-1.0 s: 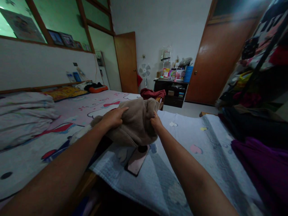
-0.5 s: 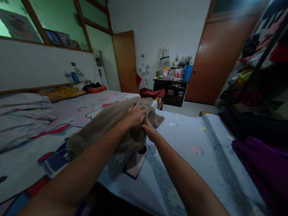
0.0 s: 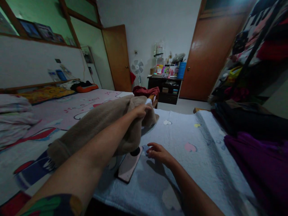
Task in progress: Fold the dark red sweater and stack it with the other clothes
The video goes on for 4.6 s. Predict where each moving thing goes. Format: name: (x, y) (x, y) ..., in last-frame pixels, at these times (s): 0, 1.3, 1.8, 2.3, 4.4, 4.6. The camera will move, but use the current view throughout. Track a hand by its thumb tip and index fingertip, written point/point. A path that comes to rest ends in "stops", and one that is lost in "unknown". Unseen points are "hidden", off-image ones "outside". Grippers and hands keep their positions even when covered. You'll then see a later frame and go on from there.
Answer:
taupe fleece garment: (108, 125) (108, 122) (111, 124) hidden (132, 121) (132, 121)
purple fleece sweater: (262, 168) (262, 168) (262, 168) (262, 168) outside hidden
left hand: (143, 111)/(149, 108) (147, 107)/(145, 106) (134, 94)/(132, 86) unknown
right hand: (148, 152)/(147, 146) (173, 156)/(170, 154) (173, 157)/(170, 154) (175, 158)/(172, 154) unknown

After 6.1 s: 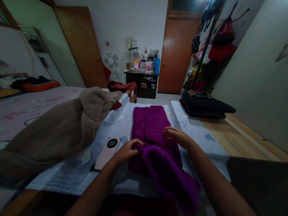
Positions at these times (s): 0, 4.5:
purple fleece sweater: (155, 147) (147, 144)
left hand: (139, 152)/(142, 147) (147, 112)/(139, 106)
right hand: (168, 129)/(164, 130) (145, 125)/(143, 115)

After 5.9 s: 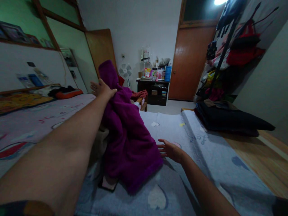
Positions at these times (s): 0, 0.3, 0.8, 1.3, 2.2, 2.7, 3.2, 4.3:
purple fleece sweater: (128, 135) (127, 139) (123, 131) (116, 128) (91, 118) (87, 113) (90, 116) (81, 120)
left hand: (120, 90)/(108, 79) (134, 123)/(134, 117) (137, 133)/(121, 123) (132, 135)/(123, 117) (116, 123)/(115, 110) (112, 109)/(116, 103) (125, 118)/(123, 107) (132, 117)/(129, 111)
right hand: (164, 141)/(158, 140) (153, 149)/(152, 140) (144, 151)/(137, 138) (136, 151)/(132, 138) (153, 151)/(151, 144) (153, 153)/(150, 147) stops

